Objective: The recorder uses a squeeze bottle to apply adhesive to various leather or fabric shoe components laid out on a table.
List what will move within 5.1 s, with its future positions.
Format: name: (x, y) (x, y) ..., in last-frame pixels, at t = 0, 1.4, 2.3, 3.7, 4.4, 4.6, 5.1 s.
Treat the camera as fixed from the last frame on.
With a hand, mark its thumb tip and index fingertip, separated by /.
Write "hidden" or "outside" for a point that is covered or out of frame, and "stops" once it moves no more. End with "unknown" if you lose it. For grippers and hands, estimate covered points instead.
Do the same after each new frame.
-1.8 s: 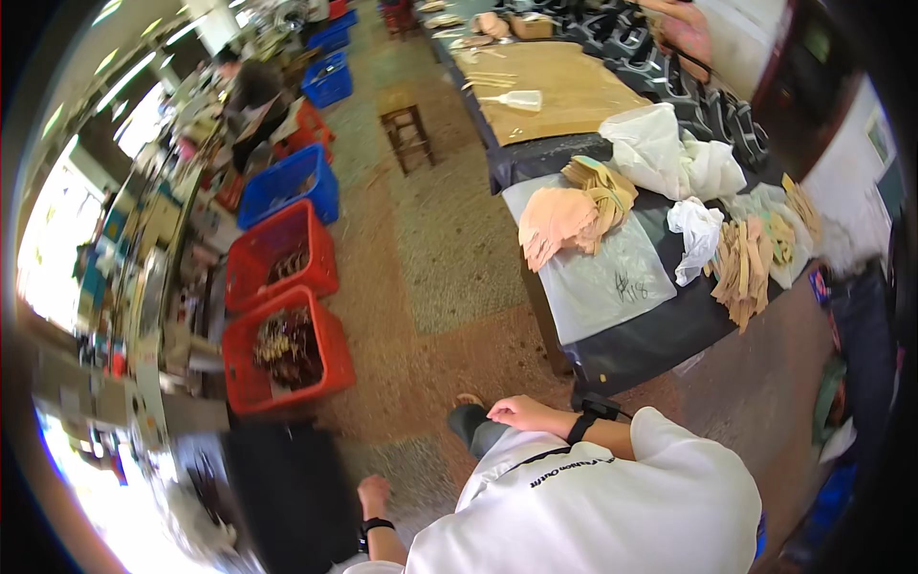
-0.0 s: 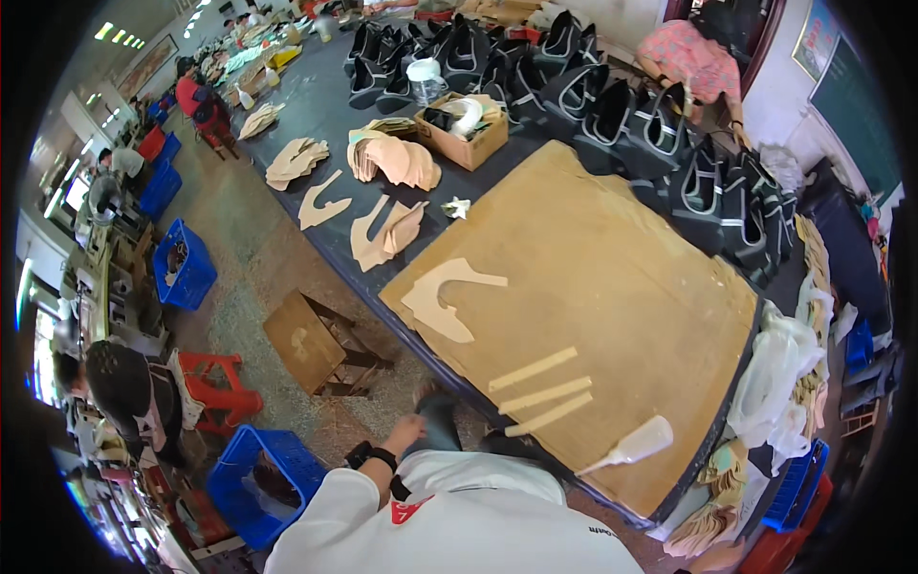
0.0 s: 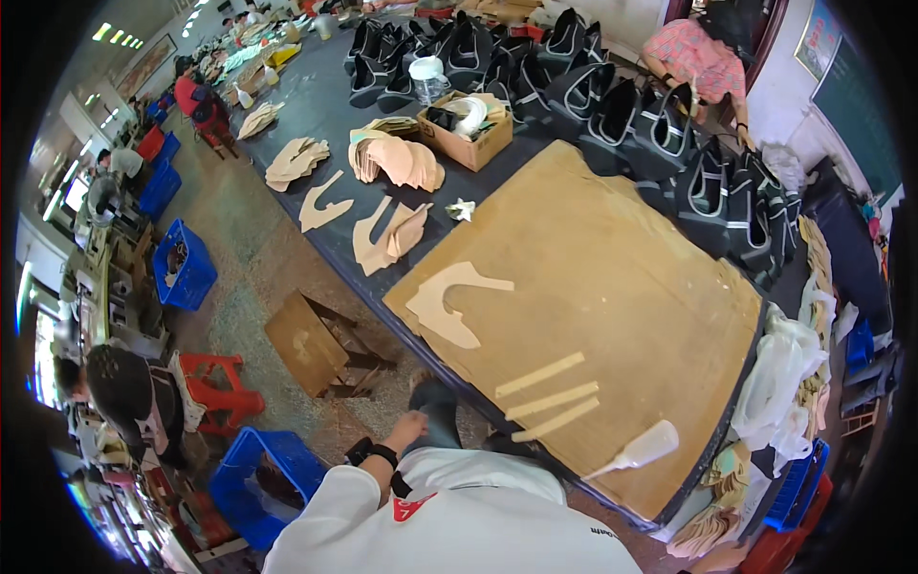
translucent squeeze bottle: (647, 446) (647, 446) (699, 454) (350, 162) (339, 143) stops
stack of plain tan shoe pieces: (296, 161) (296, 161) (296, 161) (296, 161) (296, 161) (305, 168) (309, 175)
left hand: (423, 418)/(428, 418) (334, 308)/(337, 313) (306, 243)/(309, 246) (290, 151)/(292, 138) (293, 155)/(293, 151) (269, 128)/(263, 123) (254, 131)/(256, 132)
right hand: (737, 547)/(743, 547) (621, 419)/(641, 432) (691, 463)/(691, 454) (347, 151)/(368, 158) (311, 152)/(322, 135) (299, 177)/(319, 172) (297, 176)/(313, 184)

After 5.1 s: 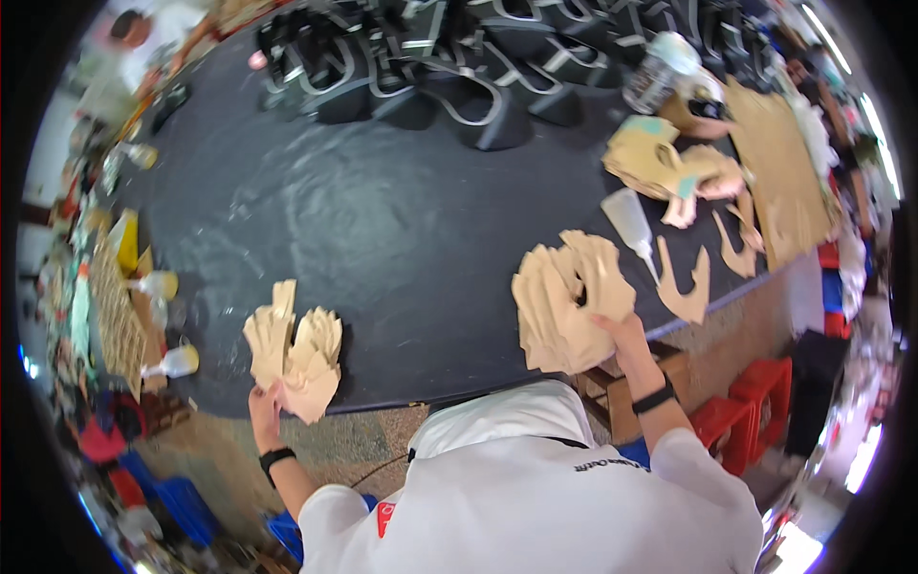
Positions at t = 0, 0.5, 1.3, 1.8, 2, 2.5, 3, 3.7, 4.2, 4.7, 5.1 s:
stack of plain tan shoe pieces: (571, 303) (565, 301) (626, 318) (688, 311) (616, 287) (411, 324) (487, 294) (268, 333) (240, 353) (249, 353) (249, 353)
stack of tan shoe pieces with teal patches: (294, 356) (295, 355) (426, 244) (513, 257) (499, 246) (499, 246) (499, 246) (499, 246) (518, 257) (516, 243) (536, 244)
left hand: (277, 384)/(273, 379) (272, 373)/(282, 371) (381, 279)/(400, 254) (492, 282)/(455, 263) (475, 311)/(550, 333) (392, 369)/(381, 335) (458, 333)/(453, 293) (254, 365)/(239, 339) (275, 319)/(244, 309) (520, 287)/(512, 263) (461, 265)/(518, 257)
right hand: (595, 319)/(602, 300) (593, 311)/(594, 296) (660, 321)/(650, 297) (725, 319)/(713, 288) (677, 294)/(639, 255) (458, 330)/(444, 315) (532, 337)/(523, 311) (375, 374)/(366, 360) (554, 294)/(584, 284) (528, 265)/(540, 251) (518, 316)/(538, 267)

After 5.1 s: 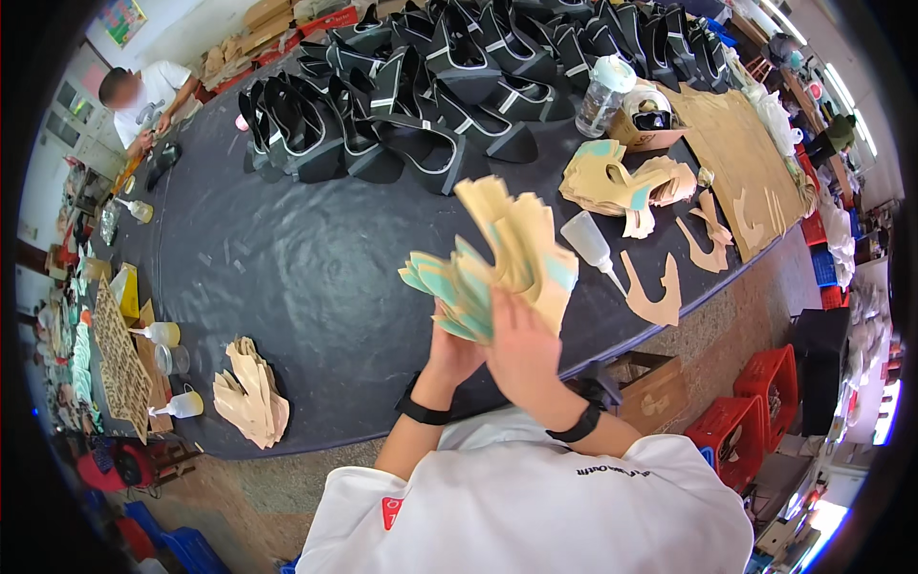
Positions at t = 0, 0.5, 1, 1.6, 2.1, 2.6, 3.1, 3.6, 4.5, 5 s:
translucent squeeze bottle: (588, 241) (588, 241) (586, 236) (569, 227) (578, 217) (626, 223) (661, 207) (643, 210) (639, 220) (642, 211)
stack of tan shoe pieces with teal patches: (495, 270) (480, 303) (389, 341) (384, 334) stops
U-shaped tan shoe piece with teal patches: hidden hidden hidden hidden hidden hidden hidden hidden (439, 363) (497, 345)
left hand: (433, 297)/(484, 285) (467, 323)/(423, 309) (357, 357)/(324, 336) (439, 298)/(417, 278) (433, 289)/(409, 271) (474, 193)/(448, 174) (398, 310)/(389, 309) (400, 321)/(391, 328) (422, 321)/(427, 314) (520, 307)/(522, 300)
right hand: (489, 337)/(501, 291) (523, 320)/(538, 291) (590, 253)/(598, 239) (568, 218)/(560, 218) (586, 198)/(570, 198) (618, 220)/(630, 199) (664, 203)/(673, 179) (628, 225)/(657, 187) (657, 209)/(651, 185) (671, 198)/(654, 180)

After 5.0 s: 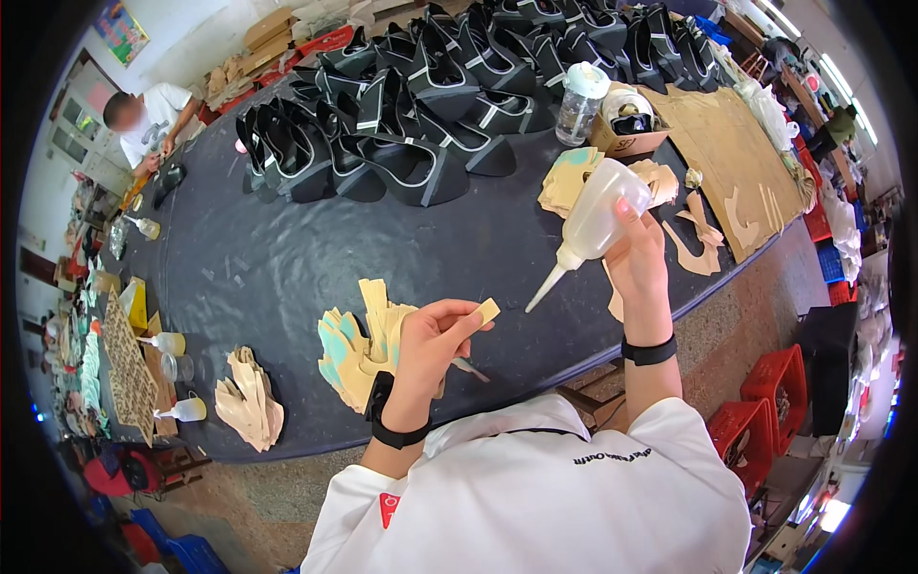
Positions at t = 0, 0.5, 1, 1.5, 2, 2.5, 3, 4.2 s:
translucent squeeze bottle: (600, 215) (585, 210) (587, 202) (597, 206) (599, 201) (597, 199) (633, 211) (661, 244)
U-shaped tan shoe piece with teal patches: (456, 352) (457, 362) (456, 343) (468, 342) (474, 335) (480, 332) (454, 281) (502, 230)
left hand: (476, 315)/(481, 309) (483, 320)/(485, 320) (473, 311)/(473, 311) (488, 311)/(488, 311) (489, 304)/(491, 303) (491, 303)/(491, 300) (444, 233)/(447, 232) (531, 248)/(511, 216)
right hand: (625, 200)/(612, 183) (617, 192)/(595, 175) (618, 182)/(603, 166) (623, 186)/(612, 172) (626, 182)/(614, 167) (622, 179)/(609, 165) (659, 194)/(640, 182) (685, 228)/(668, 222)

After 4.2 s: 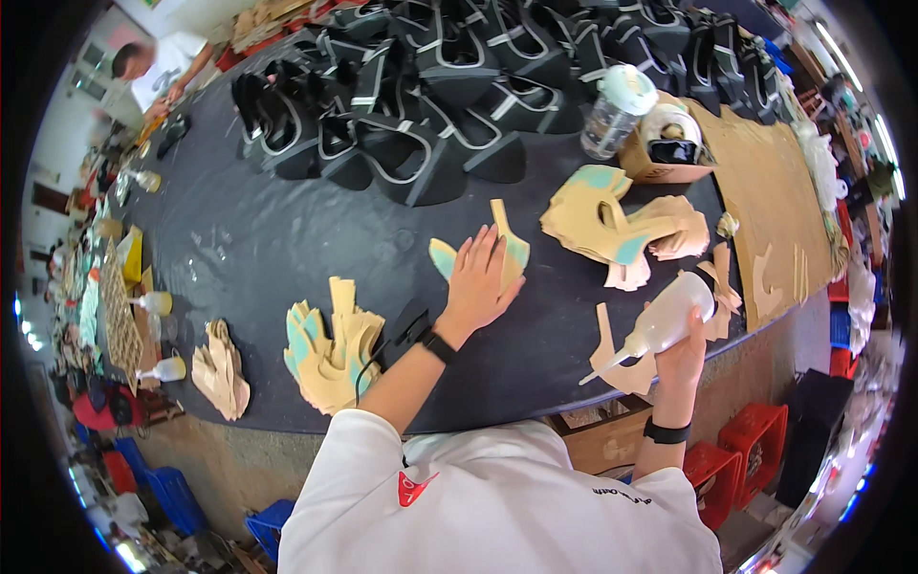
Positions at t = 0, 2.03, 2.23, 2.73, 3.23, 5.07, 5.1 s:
translucent squeeze bottle: (667, 316) (644, 268) (643, 270) (674, 271) (683, 287) (655, 280) (655, 280)
U-shaped tan shoe piece with teal patches: (483, 261) (486, 283) (486, 283) (486, 283) hidden hidden hidden
U-shaped tan shoe piece with teal patches: hidden (472, 378) (496, 381) (406, 283) (479, 268) (489, 303) (489, 303)
left hand: (519, 279)/(503, 238) (497, 365)/(501, 358) (501, 365)/(504, 357) (450, 236)/(454, 233) (499, 237)/(475, 218) (490, 353)/(492, 344) (485, 346)/(488, 338)
right hand: (699, 309)/(684, 289) (675, 257)/(659, 227) (680, 256)/(665, 225) (707, 263)/(688, 237) (721, 277)/(701, 254) (701, 275)/(682, 238) (700, 276)/(681, 240)

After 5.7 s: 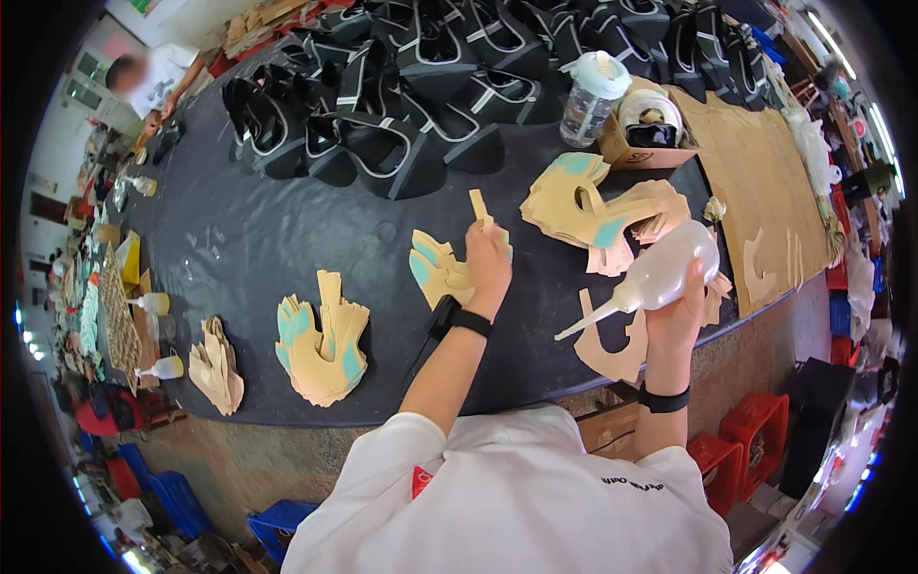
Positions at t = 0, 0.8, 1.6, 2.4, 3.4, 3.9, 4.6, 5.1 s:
translucent squeeze bottle: (666, 268) (598, 256) (617, 256) (630, 248) (679, 268) (653, 275) (616, 274) (609, 261)
U-shaped tan shoe piece with teal patches: hidden (319, 344) (317, 472) (415, 453) (468, 286) (456, 300) stops
U-shaped tan shoe piece with teal patches: hidden hidden (451, 385) (462, 380) (462, 380) (462, 380) (457, 375) (434, 353)
left hand: (498, 224)/(487, 221) (358, 326)/(350, 323) (436, 347)/(438, 338) (463, 343)/(465, 334) (495, 239)/(480, 226) (429, 361)/(413, 358) (433, 325)/(420, 325) (414, 356)/(431, 351)
right hand: (703, 262)/(684, 239) (637, 243)/(617, 225) (663, 255)/(646, 218) (674, 246)/(651, 212) (713, 269)/(701, 246) (690, 272)/(672, 250) (655, 270)/(637, 245) (650, 257)/(623, 224)

